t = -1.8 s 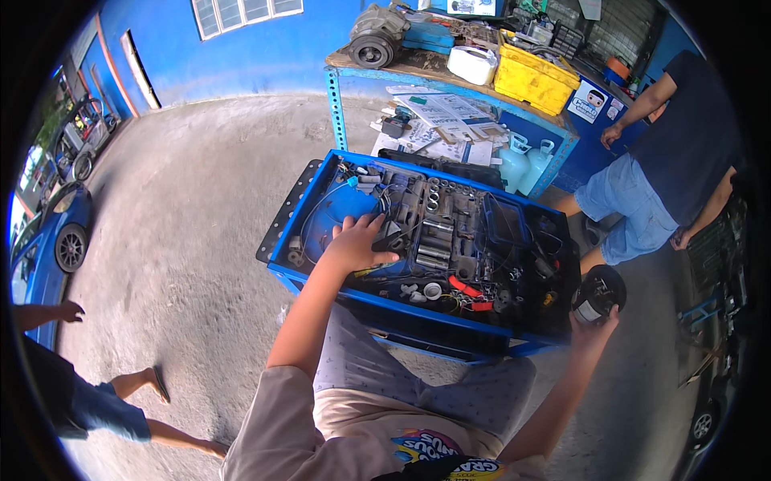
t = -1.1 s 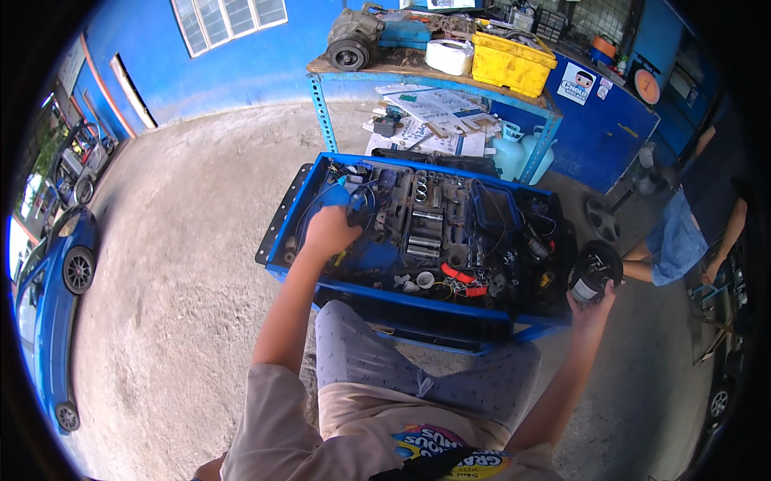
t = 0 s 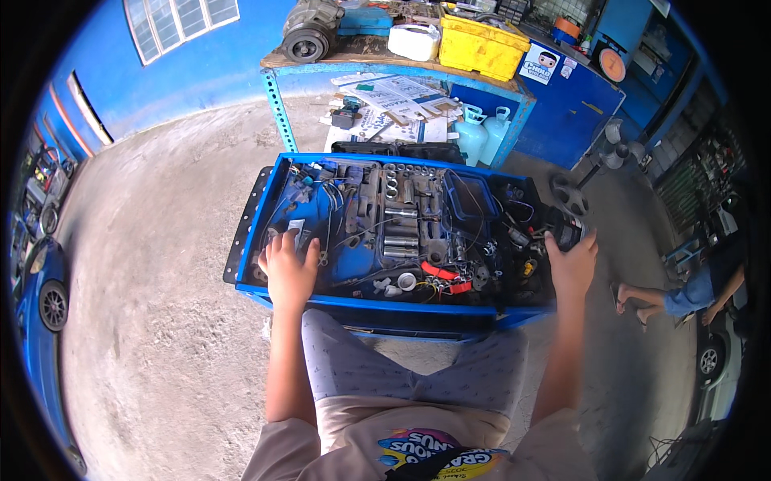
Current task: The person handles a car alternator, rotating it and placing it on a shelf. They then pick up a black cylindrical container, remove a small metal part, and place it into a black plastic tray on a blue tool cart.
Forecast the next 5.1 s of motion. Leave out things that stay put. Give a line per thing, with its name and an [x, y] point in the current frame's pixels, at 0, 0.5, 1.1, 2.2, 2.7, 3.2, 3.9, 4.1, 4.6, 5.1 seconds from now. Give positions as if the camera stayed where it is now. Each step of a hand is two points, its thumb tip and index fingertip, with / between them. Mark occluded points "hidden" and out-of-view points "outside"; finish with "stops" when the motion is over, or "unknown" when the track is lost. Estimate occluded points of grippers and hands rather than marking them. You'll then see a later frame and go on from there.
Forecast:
black cylindrical container: [564, 232] [540, 223] [557, 219] [563, 225] [504, 273] [522, 256] [517, 274] stops
metal chain with red hooks: [443, 280] [443, 280] [443, 280] [443, 280] [443, 280] [459, 278] [454, 267] [468, 243] [445, 109] [441, 188]
left hand: [314, 242]/[295, 231] [315, 243]/[300, 237] [311, 248]/[299, 238] [310, 246]/[297, 239] [314, 245]/[302, 235] [451, 284]/[448, 269] [443, 262]/[441, 251] [455, 223]/[458, 215] outside/[445, 12] [440, 59]/[455, 94]
right hand: [549, 235]/[596, 229] [530, 247]/[567, 204] [543, 240]/[583, 202] [548, 249]/[579, 212] [514, 277]/[542, 258] [510, 265]/[541, 244] [469, 326]/[492, 303] [440, 332]/[458, 305] [427, 280]/[454, 251] [444, 235]/[413, 215]

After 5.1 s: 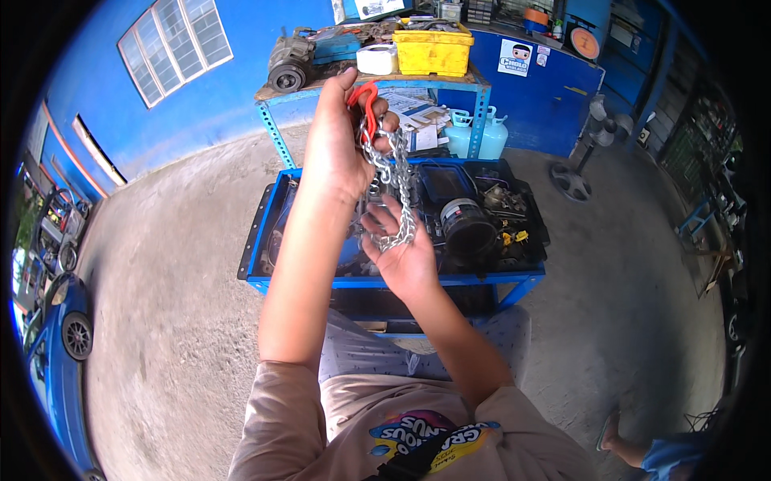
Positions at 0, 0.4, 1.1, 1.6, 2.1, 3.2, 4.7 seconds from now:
black cylindrical container: [467, 228] [467, 228] [467, 228] [467, 228] [467, 228] [467, 228] [393, 325]
metal chain with red hooks: [383, 162] [389, 155] [476, 296] [686, 341] hidden hidden hidden
left hand: [351, 70]/[370, 91] [354, 44]/[346, 85] [435, 286]/[434, 274] [365, 329]/[374, 337] [362, 329]/[372, 333] [400, 340]/[400, 340] [411, 363]/[373, 306]
right hand: [413, 212]/[384, 199] [410, 246]/[376, 237] [493, 280]/[470, 269] [688, 393]/[712, 352] [493, 193]/[511, 167] [502, 254]/[505, 252] [502, 221]/[506, 186]

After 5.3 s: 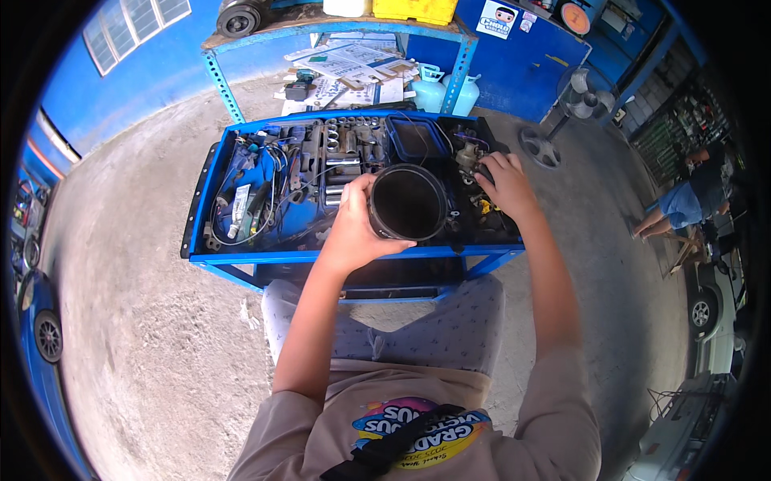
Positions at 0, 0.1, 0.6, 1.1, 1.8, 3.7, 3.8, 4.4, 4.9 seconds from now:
bolt with dark metal piece: hidden hidden [480, 157] [411, 194] hidden hidden hidden hidden hidden
shiny silver metal part: [467, 155] [467, 155] [467, 155] [467, 155] [467, 155] [407, 209] stops
right hand: [479, 176]/[483, 163] [480, 175]/[486, 166] [471, 150]/[468, 154] [402, 189]/[416, 188] [475, 147]/[484, 122] [478, 175]/[481, 158] [472, 182]/[475, 163] [466, 188]/[470, 158] [461, 179]/[479, 158]

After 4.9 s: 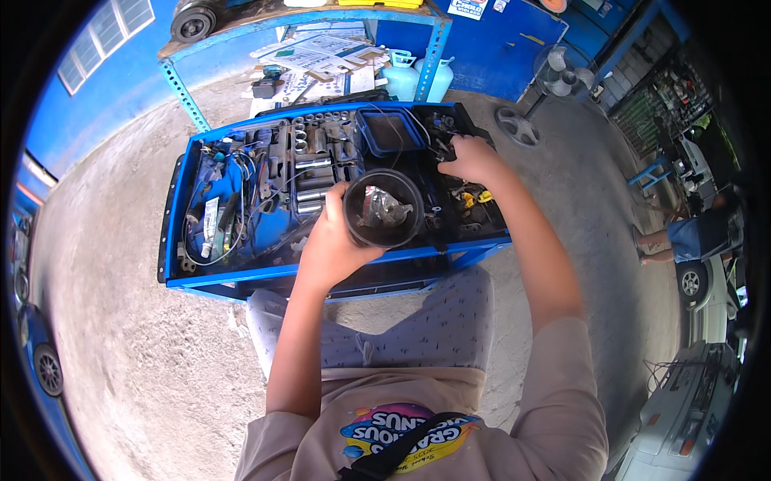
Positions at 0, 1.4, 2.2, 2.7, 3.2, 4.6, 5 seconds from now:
black cylindrical container: [383, 208] [385, 212] [378, 210] [382, 210] [387, 208] [368, 198] [375, 201]
metal part with red and gray connector: hidden [401, 149] [368, 199] [372, 221] [371, 216] [357, 212] [362, 215]
left hand: [386, 245]/[349, 186] [390, 249]/[350, 187] [391, 247]/[347, 177] [385, 246]/[369, 204] [388, 245]/[363, 193] [378, 235]/[349, 206] [378, 238]/[353, 205]
right hand: [441, 170]/[457, 145] [381, 146]/[394, 130] [371, 162]/[361, 174] [405, 226]/[411, 219] [420, 186]/[419, 174] [445, 182]/[451, 149] [445, 181]/[456, 154]

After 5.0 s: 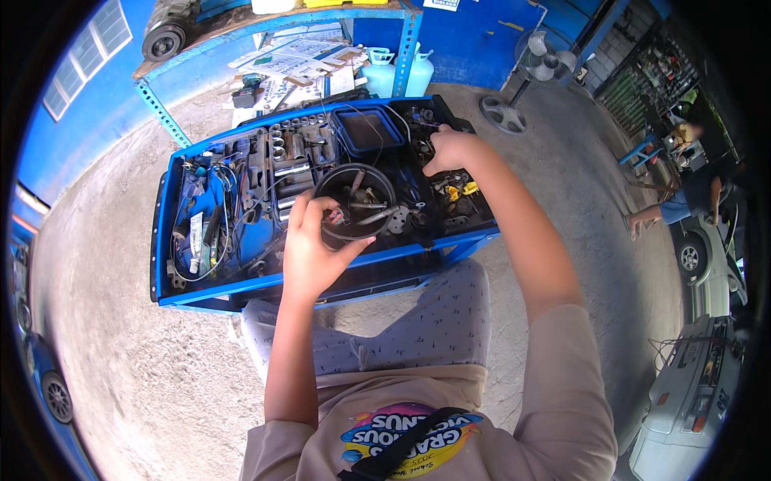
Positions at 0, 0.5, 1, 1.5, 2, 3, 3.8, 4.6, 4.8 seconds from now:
black cylindrical container: [355, 202] [359, 203] [359, 201] [361, 203] [367, 209] [372, 225] [373, 242] [376, 235] [381, 227]
metal part with red and gray connector: [343, 218] [345, 216] [344, 216] [346, 217] [350, 222] [358, 241] hidden hidden hidden
left hand: [362, 239]/[333, 208] [368, 242]/[338, 201] [366, 240]/[338, 200] [366, 240]/[337, 197] [370, 244]/[342, 193] [372, 258]/[346, 208] [368, 280]/[352, 235] [360, 264]/[381, 197] [366, 260]/[389, 189]
right hand: [429, 176]/[439, 147] [428, 174]/[424, 142] [425, 170]/[423, 147] [427, 171]/[421, 151] [432, 148]/[437, 131] [517, 82]/[519, 57] [428, 194]/[428, 159] [402, 202]/[410, 178] [397, 190]/[403, 178]

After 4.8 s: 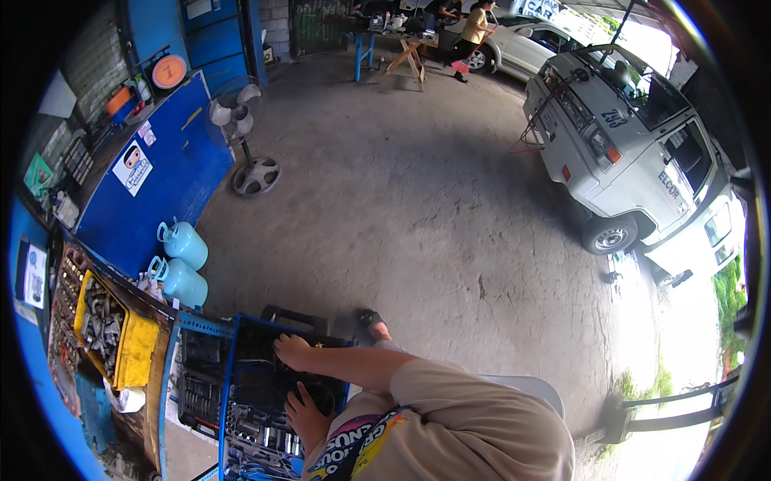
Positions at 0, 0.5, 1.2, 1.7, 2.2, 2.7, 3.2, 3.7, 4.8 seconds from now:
black cylindrical container: [317, 399] [295, 430] [298, 429] [291, 416] [308, 419] [308, 448] [300, 428] [308, 415] [312, 397]
left hand: [333, 415]/[294, 384] [317, 427]/[263, 424] [299, 426]/[268, 422] [285, 413]/[263, 407] [303, 409]/[279, 404] [311, 440]/[278, 446] [321, 432]/[275, 430] [328, 418]/[281, 413] [333, 398]/[285, 394]
right hand: [290, 364]/[282, 353] [296, 367]/[285, 358] [298, 372]/[283, 362] [288, 375]/[274, 366] [289, 372]/[282, 368] [307, 371]/[291, 363] [315, 370]/[300, 360] [310, 361]/[299, 352] [303, 398]/[300, 391]

